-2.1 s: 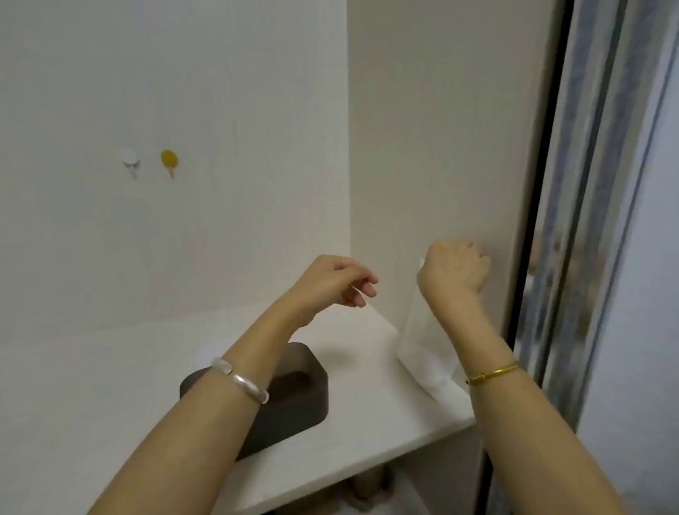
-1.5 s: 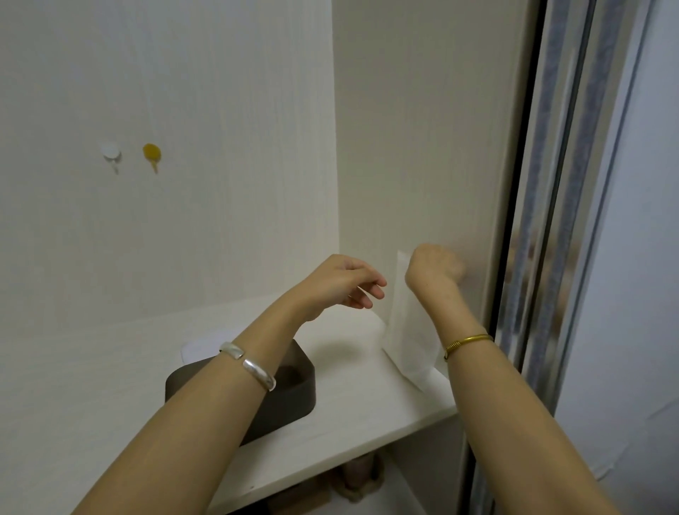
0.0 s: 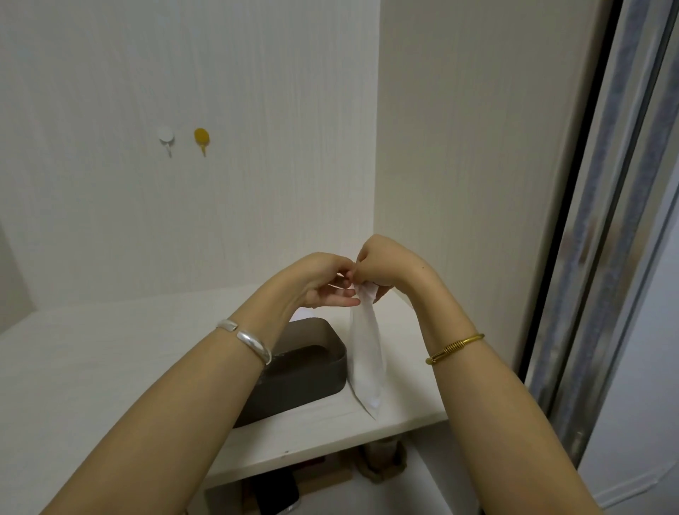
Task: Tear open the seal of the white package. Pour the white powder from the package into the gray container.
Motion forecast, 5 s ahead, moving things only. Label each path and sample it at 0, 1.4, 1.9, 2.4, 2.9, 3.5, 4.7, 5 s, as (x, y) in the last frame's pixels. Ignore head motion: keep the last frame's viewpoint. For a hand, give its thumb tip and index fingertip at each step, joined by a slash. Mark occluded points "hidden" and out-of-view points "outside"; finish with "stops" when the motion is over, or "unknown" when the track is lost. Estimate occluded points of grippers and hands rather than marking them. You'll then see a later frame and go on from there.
left hand: (352, 278)/(354, 279) (344, 275)/(342, 281) (346, 281)/(345, 283) (342, 292)/(348, 293) (318, 283)/(322, 292) (326, 274)/(324, 282) (414, 267)/(394, 273) (405, 262)/(388, 263)
right hand: (360, 281)/(361, 285) (352, 282)/(350, 282) (355, 284)/(355, 285) (382, 279)/(382, 281) (412, 267)/(405, 267) (404, 268)/(395, 274) (405, 263)/(398, 281) (405, 258)/(393, 283)

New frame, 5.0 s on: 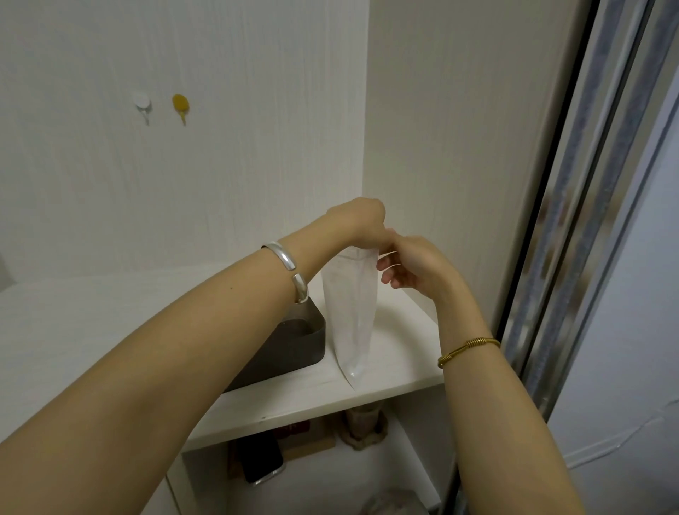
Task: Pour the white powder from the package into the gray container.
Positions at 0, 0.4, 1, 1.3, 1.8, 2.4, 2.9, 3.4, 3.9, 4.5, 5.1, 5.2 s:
white translucent powder package: (351, 306) (351, 299) (353, 265) (333, 253) (311, 268) (324, 282) (329, 286) (326, 286) (328, 284) (329, 280) (336, 280) (335, 279)
left hand: (386, 235)/(368, 234) (361, 227)/(361, 231) (353, 189)/(353, 194) (330, 177)/(335, 181) (279, 204)/(277, 227) (268, 238)/(268, 255) (270, 254)/(262, 264) (271, 252)/(265, 260) (271, 255)/(265, 266) (269, 260)/(265, 268) (272, 267)/(270, 275) (271, 268)/(268, 276)
right hand: (386, 231)/(373, 256) (387, 273)/(381, 294) (359, 286)/(344, 303) (348, 274)/(332, 297) (347, 271)/(333, 291) (368, 274)/(364, 292) (373, 274)/(368, 286) (373, 274)/(370, 272) (376, 270)/(371, 265) (377, 259)/(374, 256) (383, 252)/(377, 246) (383, 250)/(378, 245)

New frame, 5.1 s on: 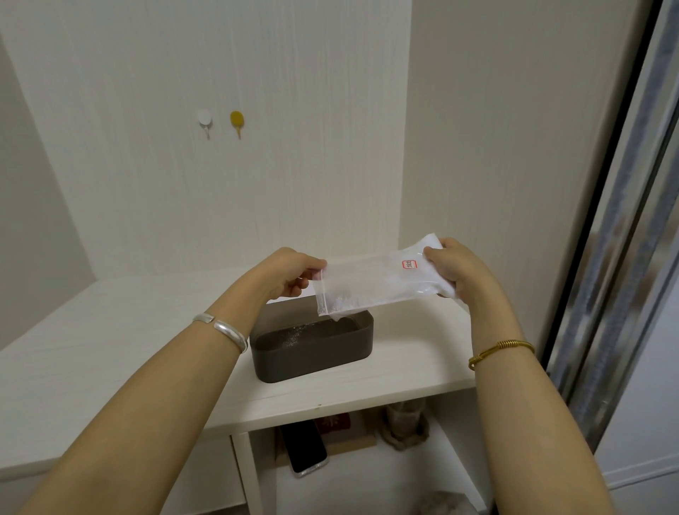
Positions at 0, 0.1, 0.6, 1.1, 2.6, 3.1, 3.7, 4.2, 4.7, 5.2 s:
white translucent powder package: (383, 279) (383, 278) (382, 278) (380, 278) (377, 274) (373, 270) (369, 266) stops
left hand: (323, 267)/(321, 274) (322, 268)/(320, 275) (322, 270)/(321, 278) (319, 272)/(318, 278) (317, 270)/(317, 277) (313, 268)/(312, 275) (310, 267)/(309, 274) stops
right hand: (429, 253)/(423, 248) (430, 251)/(424, 246) (428, 250)/(422, 246) (425, 250)/(417, 247) (427, 246)/(417, 239) (423, 239)/(412, 234) (416, 233)/(409, 230) (413, 229)/(404, 227) (410, 222)/(402, 222) (409, 221)/(401, 219)

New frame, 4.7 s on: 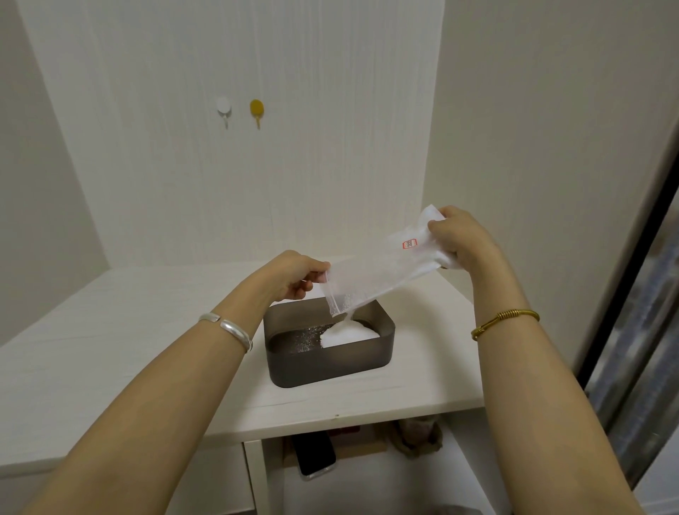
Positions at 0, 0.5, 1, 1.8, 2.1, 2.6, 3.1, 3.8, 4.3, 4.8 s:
white translucent powder package: (386, 264) (388, 266) (391, 265) (391, 266) (388, 267) (392, 286) (382, 282) (382, 277) (384, 273) (377, 278)
left hand: (327, 268)/(326, 275) (328, 271)/(327, 278) (330, 275)/(329, 282) (329, 279)/(328, 287) (330, 285)/(328, 293) (326, 277)/(326, 283) (330, 263)/(327, 271) (328, 255)/(329, 262) (325, 254)/(329, 258) (322, 252)/(326, 257)
right hand: (439, 224)/(429, 223) (439, 223)/(429, 220) (444, 224)/(436, 223) (441, 224)/(437, 229) (438, 223)/(435, 228) (444, 262)/(430, 267) (429, 264)/(417, 260) (433, 249)/(421, 251) (433, 243)/(438, 247) (424, 246)/(433, 253)

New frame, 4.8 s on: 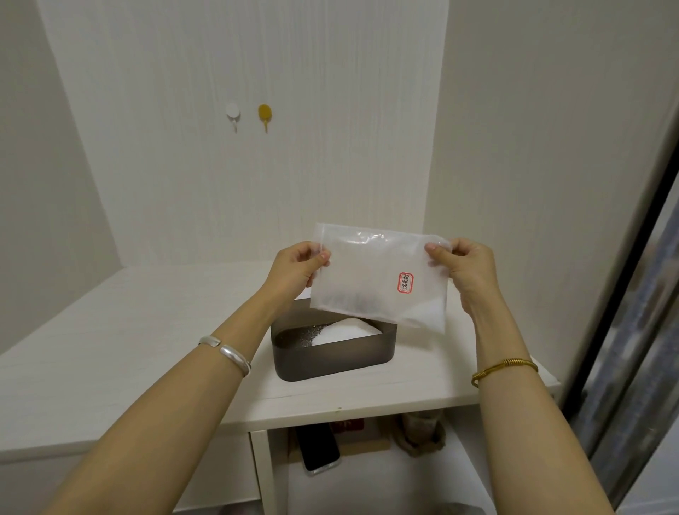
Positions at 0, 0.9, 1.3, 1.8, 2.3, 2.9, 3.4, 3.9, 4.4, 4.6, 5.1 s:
white translucent powder package: (380, 276) (386, 252) (394, 257) (391, 253) (383, 253) (377, 258) (371, 256) (363, 258) (358, 260) (356, 260) (352, 262)
left hand: (326, 251)/(330, 256) (327, 254)/(331, 260) (334, 267)/(340, 270) (334, 281)/(336, 284) (329, 287)/(331, 293) (325, 292)/(326, 299) (315, 292)/(311, 295) (321, 243)/(314, 230) (341, 233)/(324, 223) (339, 234)/(333, 227) (336, 238)/(336, 237)
right hand: (426, 246)/(434, 253) (439, 260)/(426, 267) (449, 249)/(439, 257) (437, 232)/(431, 237) (424, 223)/(418, 227) (411, 220)/(408, 225) (402, 216)/(399, 223) (388, 214)/(389, 221) (382, 215)/(381, 222) (378, 213)/(377, 218) (368, 216)/(371, 220)

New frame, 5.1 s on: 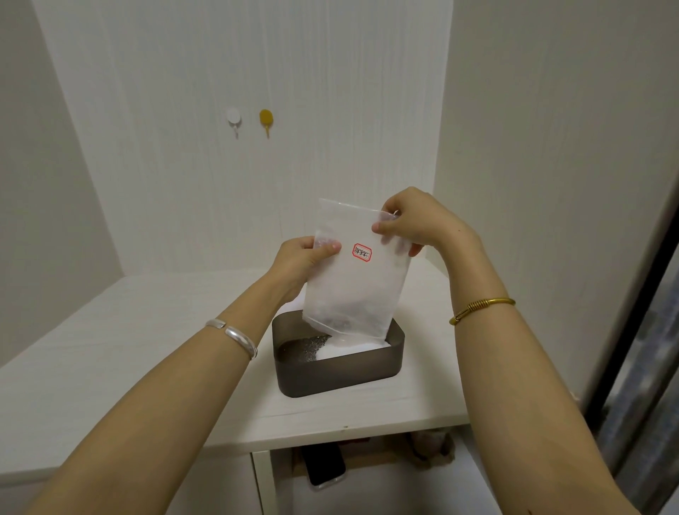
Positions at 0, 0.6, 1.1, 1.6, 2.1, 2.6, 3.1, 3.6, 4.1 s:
white translucent powder package: (356, 272) (346, 266) (344, 271) (344, 271) (338, 272) (339, 274) (341, 276) (340, 273) (341, 279)
left hand: (340, 246)/(340, 246) (325, 243)/(324, 246) (323, 246)/(325, 251) (321, 248)/(323, 248) (314, 248)/(317, 248) (316, 251)/(316, 251) (318, 250)/(320, 252) (315, 249)/(318, 249) (316, 252)/(322, 254)
right hand: (373, 224)/(376, 228) (378, 263)/(372, 254) (370, 275)/(367, 279) (369, 276)/(364, 275) (366, 281)/(381, 293) (372, 272)/(371, 278) (373, 270)/(379, 279) (374, 251)/(374, 255) (371, 255)/(382, 263)

